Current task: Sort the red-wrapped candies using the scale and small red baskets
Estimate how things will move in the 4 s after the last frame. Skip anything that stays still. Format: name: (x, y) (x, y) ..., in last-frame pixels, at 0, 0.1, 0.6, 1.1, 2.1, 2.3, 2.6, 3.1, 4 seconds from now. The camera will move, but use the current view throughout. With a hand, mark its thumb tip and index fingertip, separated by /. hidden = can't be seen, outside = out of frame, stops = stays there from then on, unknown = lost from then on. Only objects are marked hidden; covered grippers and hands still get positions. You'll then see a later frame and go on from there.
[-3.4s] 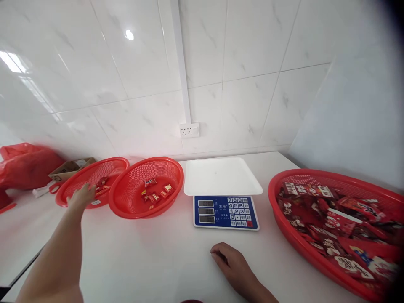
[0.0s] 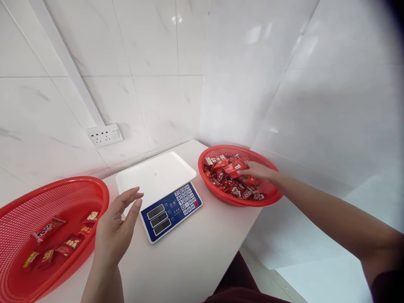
large red packet with colorful print: (235, 167) (234, 170) hidden hidden (201, 159) (164, 176) (151, 185) stops
dark red candy packet with white logo: hidden hidden hidden hidden (214, 145) (185, 148) (172, 166) (167, 183) (167, 183)
slim bright red candy: hidden hidden hidden hidden hidden hidden hidden (193, 163) (180, 179)
left hand: (140, 201)/(136, 189) (139, 201)/(136, 190) (142, 202)/(139, 192) (141, 203)/(139, 193) (137, 204)/(137, 193) (131, 206)/(132, 194) (123, 205)/(124, 194) (127, 203)/(127, 192) (139, 203)/(138, 194)
right hand: (236, 172)/(237, 172) (233, 167)/(238, 169) (216, 178)/(221, 180) (221, 190)/(217, 188) (207, 152)/(211, 154) (181, 156)/(185, 157) (171, 170)/(172, 165) (182, 148)/(180, 149) (215, 189)/(203, 180)

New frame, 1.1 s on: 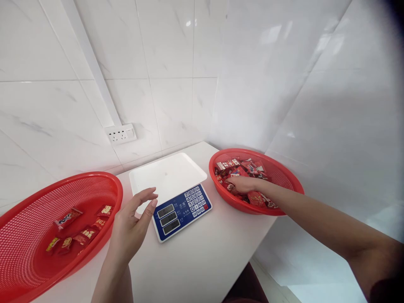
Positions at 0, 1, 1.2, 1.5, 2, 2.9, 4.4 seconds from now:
large red packet with colorful print: hidden (214, 160) (176, 175) (163, 184) stops
dark red candy packet with white logo: hidden (227, 147) (198, 149) (184, 167) (177, 182) stops
slim bright red candy: hidden hidden hidden hidden (204, 164) (191, 179) (191, 179)
left hand: (155, 200)/(153, 190) (152, 201)/(151, 190) (146, 202)/(147, 191) (139, 200)/(140, 190) (143, 199)/(143, 189) (154, 200)/(152, 191) (155, 200)/(152, 191)
right hand: (233, 193)/(228, 191) (220, 154)/(224, 156) (193, 157)/(197, 158) (183, 170)/(183, 165) (195, 149)/(192, 150) (226, 193)/(214, 182) unknown

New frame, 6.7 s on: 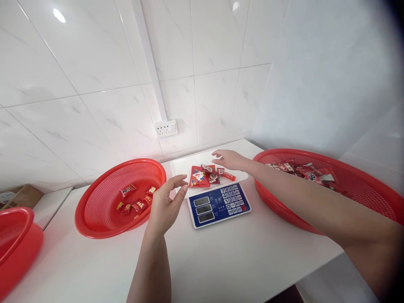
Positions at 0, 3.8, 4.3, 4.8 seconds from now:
red plastic mesh basket: (14, 244) (81, 280) hidden hidden
left hand: (185, 186)/(185, 176) (107, 218)/(105, 216) unknown
right hand: (210, 162)/(209, 158) (287, 186)/(281, 181) (287, 188)/(280, 182) (286, 190)/(278, 183)

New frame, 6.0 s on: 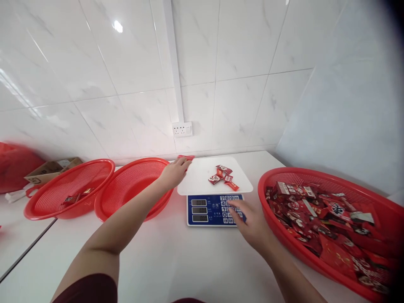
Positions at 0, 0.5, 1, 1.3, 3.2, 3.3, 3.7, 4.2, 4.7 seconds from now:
large red packet with colorful print: (185, 158) (155, 189) stops
dark red candy packet with white logo: (215, 178) (213, 179) (196, 171) (185, 166) (135, 209) stops
slim bright red candy: (232, 185) (225, 175) (219, 167) (198, 169) (142, 180) stops
bunch of small red and white candies: (224, 172) (220, 170) (218, 166) (194, 167) (157, 177) stops
gold and clear wrapped candy: hidden hidden hidden hidden hidden hidden hidden (304, 202) (296, 188)
left hand: (184, 171)/(192, 163) (183, 216)/(187, 207) (186, 228)/(193, 228) (188, 228)/(194, 228) (191, 224)/(191, 223) stops
right hand: (230, 208)/(226, 202) (206, 180)/(212, 169) (212, 167)/(212, 167) (187, 158)/(187, 161) unknown

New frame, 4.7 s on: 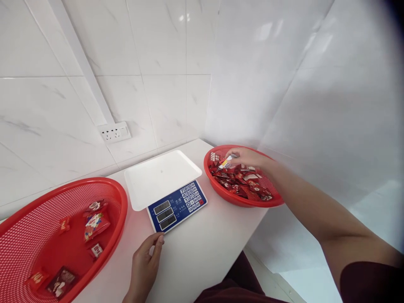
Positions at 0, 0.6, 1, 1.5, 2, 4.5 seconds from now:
gold and clear wrapped candy: (226, 162) (173, 171) (178, 173) stops
right hand: (227, 163)/(225, 159) (172, 173)/(166, 166) (200, 164)/(194, 154) (243, 185)/(239, 176) (235, 170)/(233, 168) (229, 174)/(229, 174)

